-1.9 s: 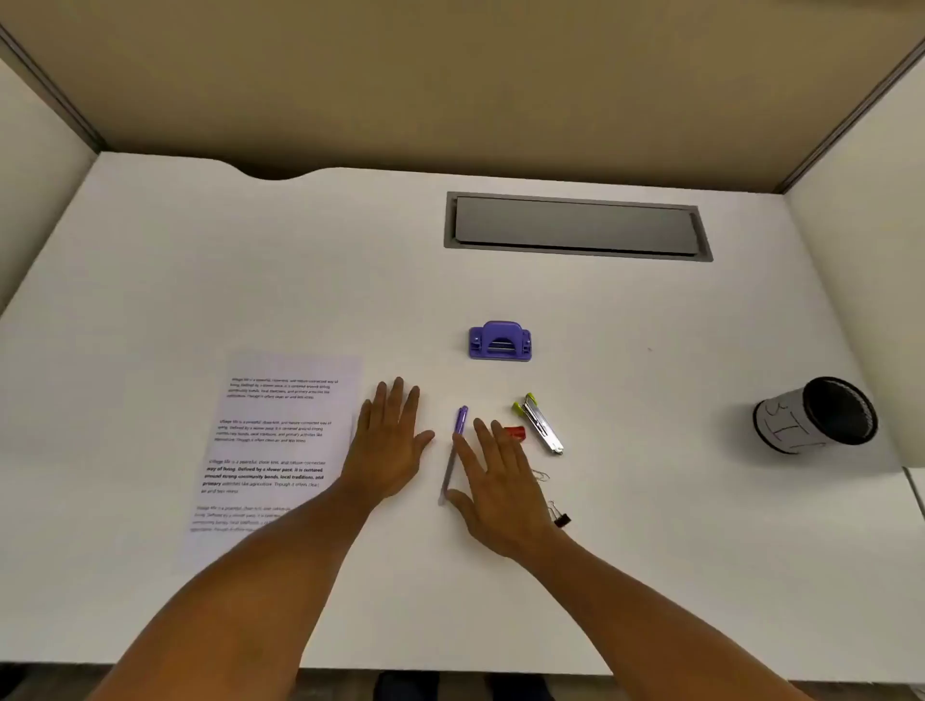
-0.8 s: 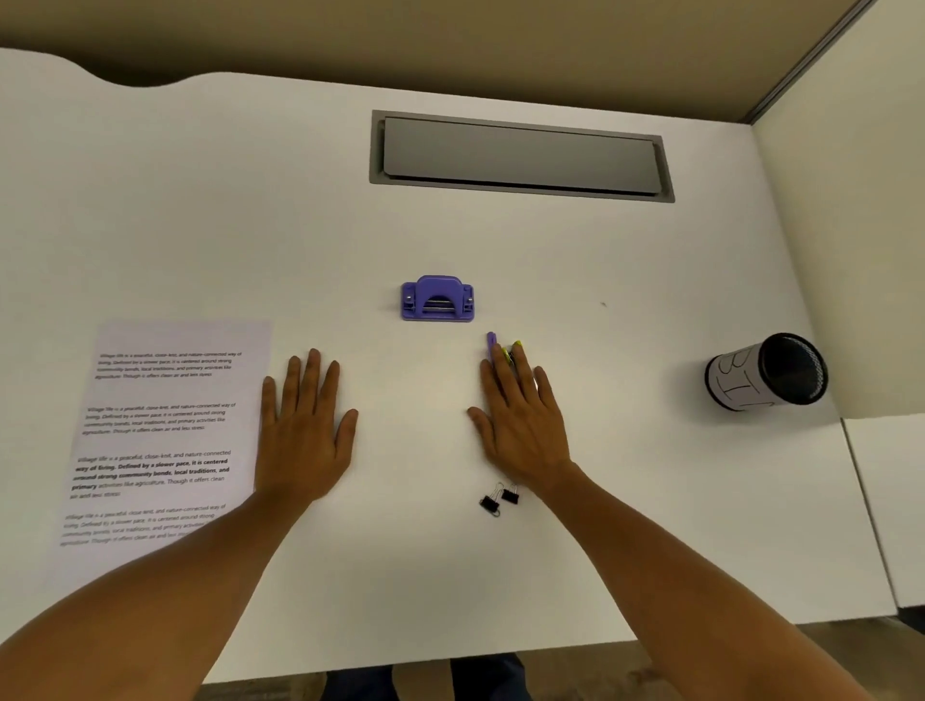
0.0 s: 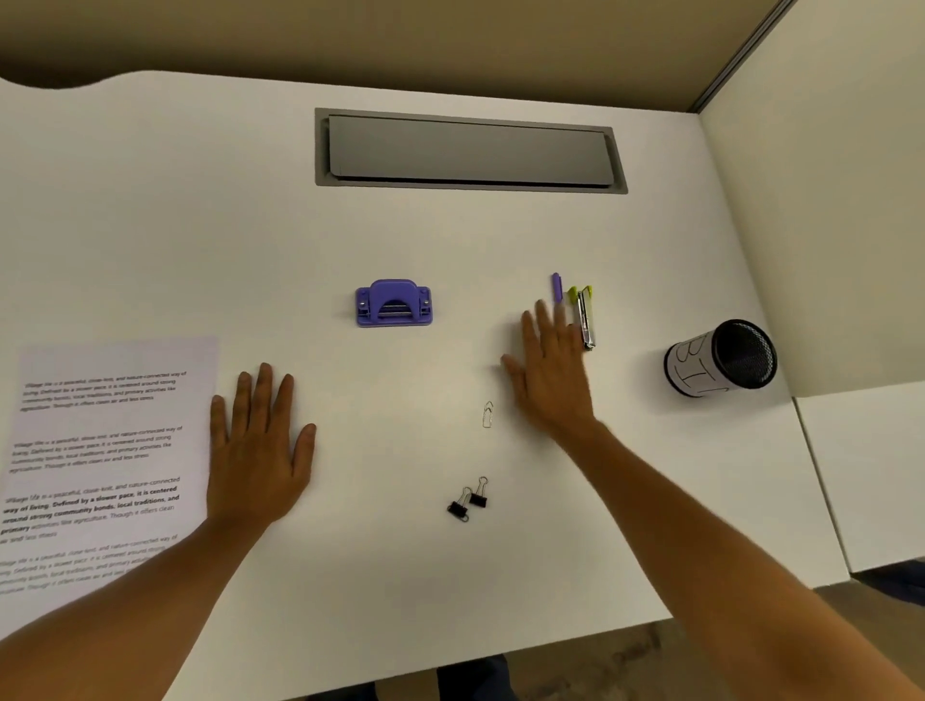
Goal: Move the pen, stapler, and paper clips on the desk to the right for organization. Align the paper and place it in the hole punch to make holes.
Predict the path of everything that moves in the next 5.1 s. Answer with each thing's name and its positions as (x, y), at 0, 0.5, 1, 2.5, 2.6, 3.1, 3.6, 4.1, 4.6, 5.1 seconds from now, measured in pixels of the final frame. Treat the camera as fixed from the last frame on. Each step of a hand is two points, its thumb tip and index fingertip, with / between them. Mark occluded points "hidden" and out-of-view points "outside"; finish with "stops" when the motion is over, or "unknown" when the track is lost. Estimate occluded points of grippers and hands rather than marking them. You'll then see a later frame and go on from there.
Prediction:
silver paper clip: (488, 415) (488, 415) (542, 334) (558, 312) stops
left hand: (304, 427)/(280, 380) (304, 428)/(280, 380) (304, 428)/(279, 380) (306, 421)/(280, 373) (303, 426)/(281, 373) (215, 449)/(187, 402) (74, 506)/outside (98, 512)/outside (101, 520)/outside (106, 521)/outside
right hand: (510, 355)/(531, 320) (434, 509)/(429, 451) (478, 386)/(500, 336) (401, 389)/(427, 330) (380, 397)/(408, 338) (264, 464)/(291, 393) (176, 495)/(229, 454) (152, 517)/(188, 487) (160, 516)/(191, 489) (157, 519)/(197, 490)

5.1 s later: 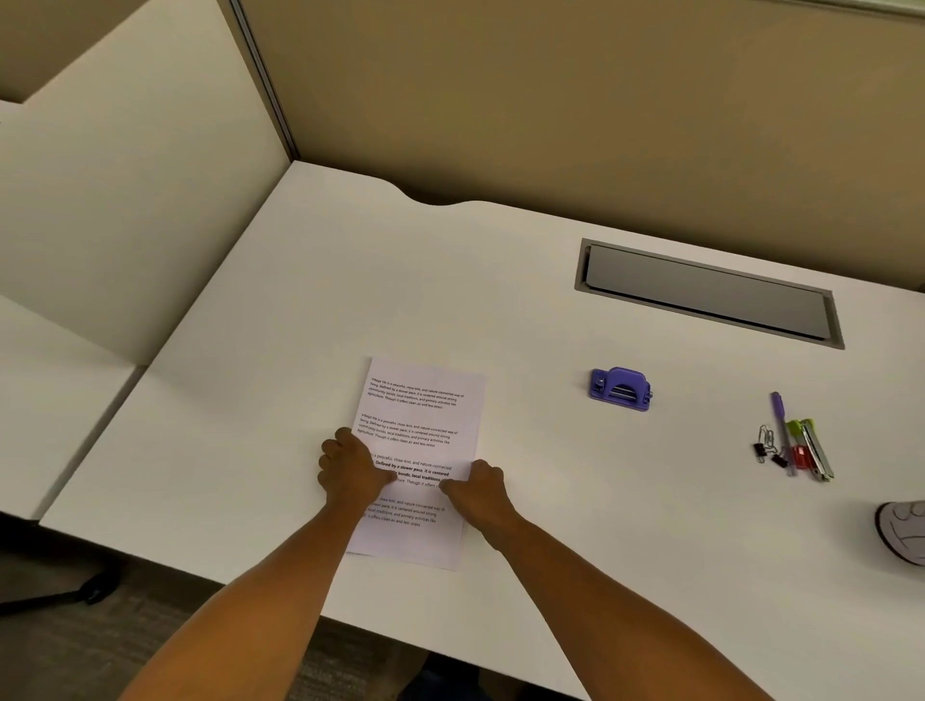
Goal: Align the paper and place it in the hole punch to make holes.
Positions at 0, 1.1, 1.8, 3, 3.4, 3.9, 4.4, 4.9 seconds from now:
printed paper sheets: (415, 457) (433, 458) (516, 452) (522, 520) (519, 520) (529, 508) (525, 512) (509, 524)
left hand: (400, 477)/(346, 440) (394, 447)/(390, 434) (435, 466)/(431, 462) (449, 500)/(446, 493) (429, 508)/(415, 475) (434, 503)/(425, 485) (452, 526)/(446, 514) (442, 520)/(443, 506)
right hand: (445, 485)/(460, 477) (500, 450)/(528, 450) (551, 478)/(552, 459) (617, 527)/(634, 489) (613, 533)/(622, 494) (622, 541)/(615, 520) (588, 589)/(589, 567) (545, 467)/(556, 441)

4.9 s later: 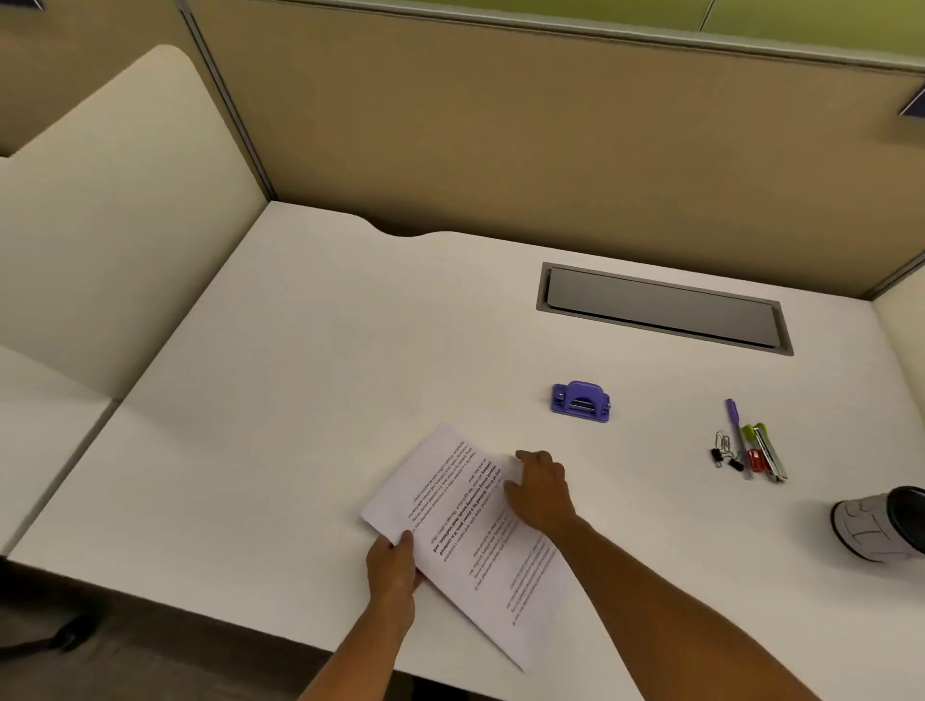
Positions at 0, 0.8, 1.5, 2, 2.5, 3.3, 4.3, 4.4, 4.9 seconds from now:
printed paper sheets: (471, 538) (467, 539) (473, 540) (475, 534) (500, 500) (532, 514) (575, 472) stops
left hand: (407, 537)/(410, 523) (407, 526)/(378, 519) (411, 529)/(373, 514) (404, 537)/(405, 528) (437, 531)/(429, 517) (442, 472)/(449, 481) (492, 437)/(490, 444) stops
right hand: (507, 480)/(519, 454) (476, 464)/(485, 450) (483, 469)/(482, 445) (566, 472)/(607, 460) (583, 527)/(595, 525) (617, 542)/(607, 535) (668, 493)/(652, 494) (667, 492)/(651, 493) (668, 485)/(652, 486)

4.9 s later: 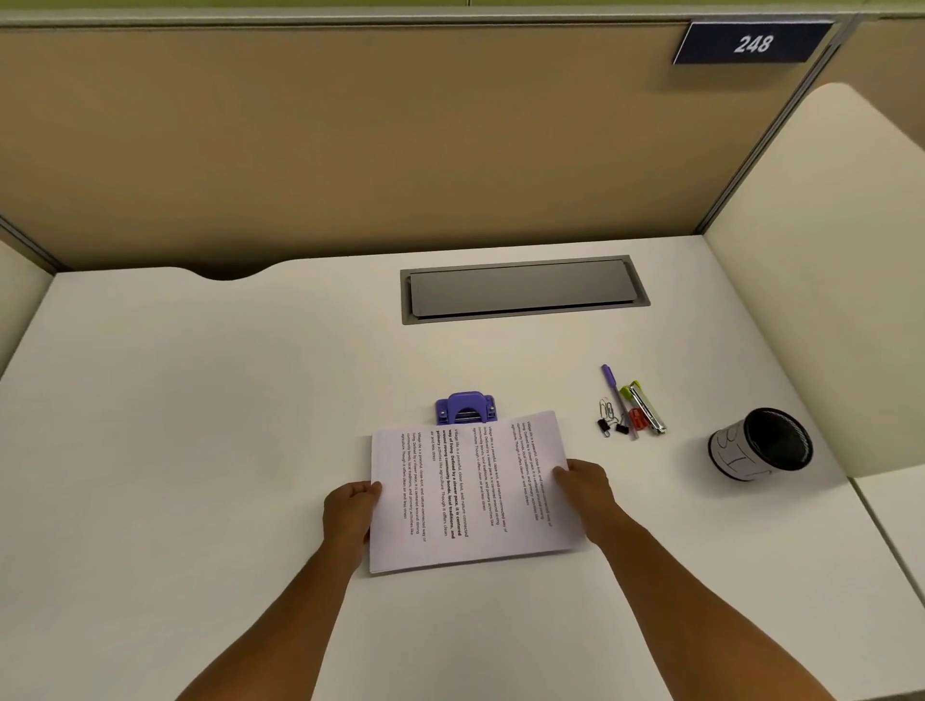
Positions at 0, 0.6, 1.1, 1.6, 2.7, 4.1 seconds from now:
printed paper sheets: (471, 489) (469, 486) (473, 487) (473, 481) (472, 470) (471, 467)
left hand: (377, 487)/(380, 491) (378, 486)/(379, 492) (383, 484)/(382, 490) (383, 463)/(384, 476) (382, 451)/(382, 464) (445, 407)/(432, 370)
right hand: (564, 474)/(550, 479) (560, 472)/(551, 478) (562, 472)/(553, 478) (565, 468)/(556, 473) (561, 455)/(554, 458) (494, 470)/(535, 441)

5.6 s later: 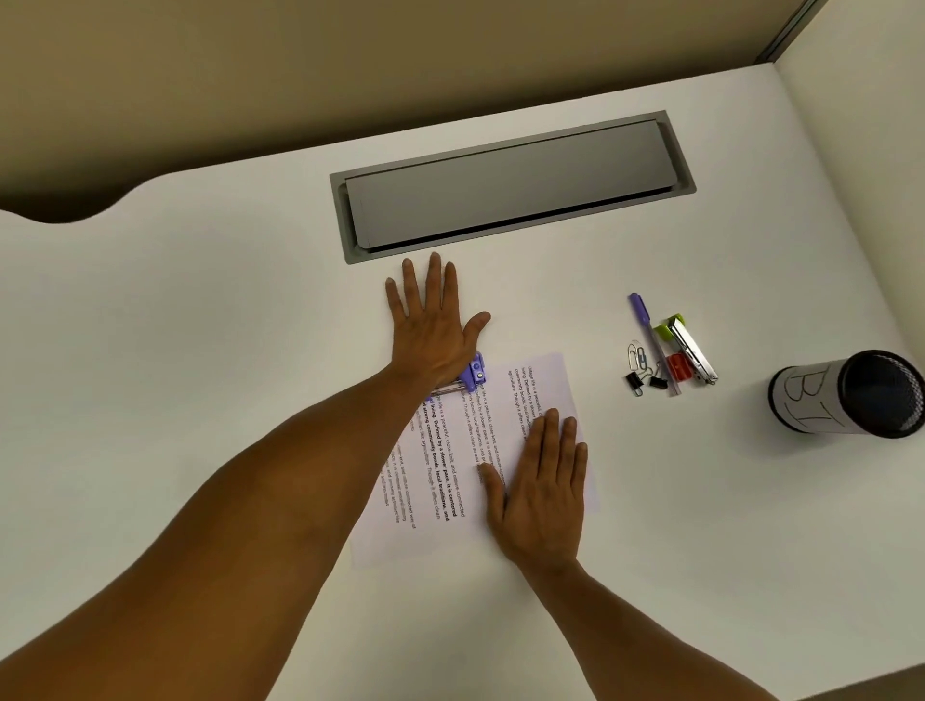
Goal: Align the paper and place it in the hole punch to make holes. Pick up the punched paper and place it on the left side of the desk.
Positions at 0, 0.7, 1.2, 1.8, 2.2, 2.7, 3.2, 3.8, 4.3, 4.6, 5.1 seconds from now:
printed paper sheets: (471, 454) (471, 454) (471, 454) (463, 457) (474, 470) (479, 533) (477, 543) (474, 568) (464, 572) (473, 571) (451, 611)
left hand: (484, 317)/(446, 266) (467, 312)/(454, 290) (383, 453)/(352, 409) (436, 447)/(405, 385) (446, 447)/(426, 382) (440, 492)/(393, 433) (441, 512)/(406, 456) (419, 540)/(410, 535) (388, 578)/(391, 569) (388, 605)/(392, 583) (375, 672)/(342, 637)
right hand: (487, 462)/(546, 418) (489, 461)/(547, 417) (492, 463)/(548, 418) (491, 465)/(548, 420) (496, 481)/(554, 434) (504, 545)/(560, 489) (505, 556)/(556, 490) (501, 568)/(553, 492) (541, 593)/(605, 568) (530, 580)/(526, 559) (556, 633)/(539, 615)

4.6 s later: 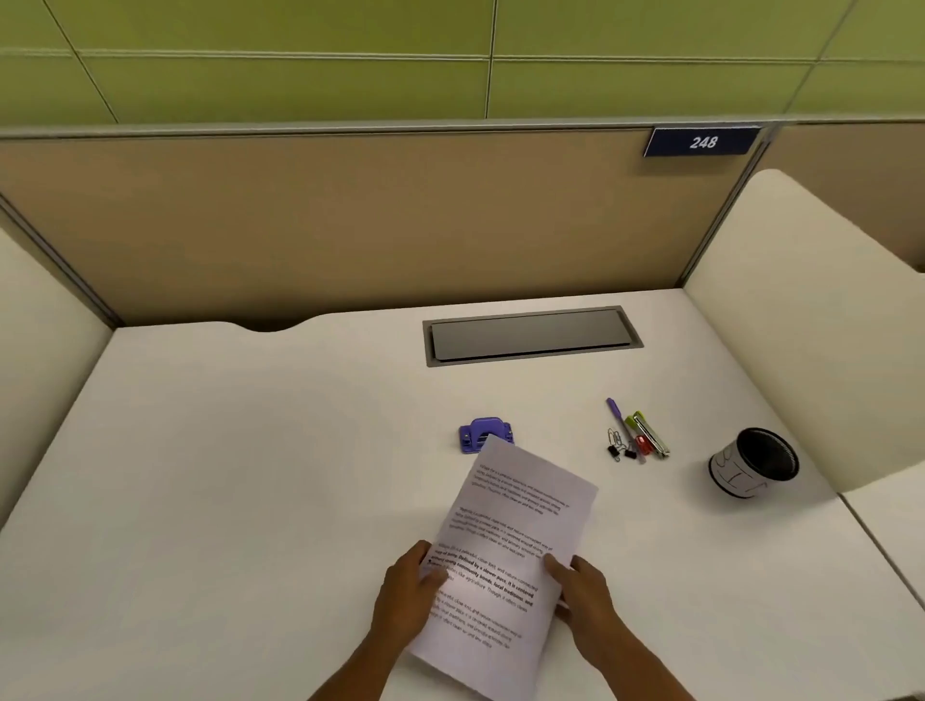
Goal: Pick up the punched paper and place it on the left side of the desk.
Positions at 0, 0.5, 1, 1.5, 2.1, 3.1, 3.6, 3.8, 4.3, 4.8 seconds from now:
printed paper sheets: (502, 564) (494, 519) (501, 528) (499, 533) (502, 532) (501, 509) (500, 511) (500, 509) (553, 480) (499, 596)
left hand: (441, 568)/(444, 556) (448, 555)/(433, 523) (449, 544)/(444, 518) (450, 545)/(442, 519) (446, 551)/(448, 529) (450, 540)/(439, 518) (452, 546)/(444, 525) (451, 537)/(445, 518) (470, 473)/(483, 471) (477, 637)/(498, 610)
right hand: (543, 560)/(540, 553) (559, 523)/(549, 500) (560, 534)/(547, 521) (555, 532)/(541, 515) (562, 526)/(543, 513) (563, 514)/(546, 495) (557, 518)/(540, 502) (557, 518)/(540, 505) (609, 498)/(666, 432) (579, 594)/(572, 579)

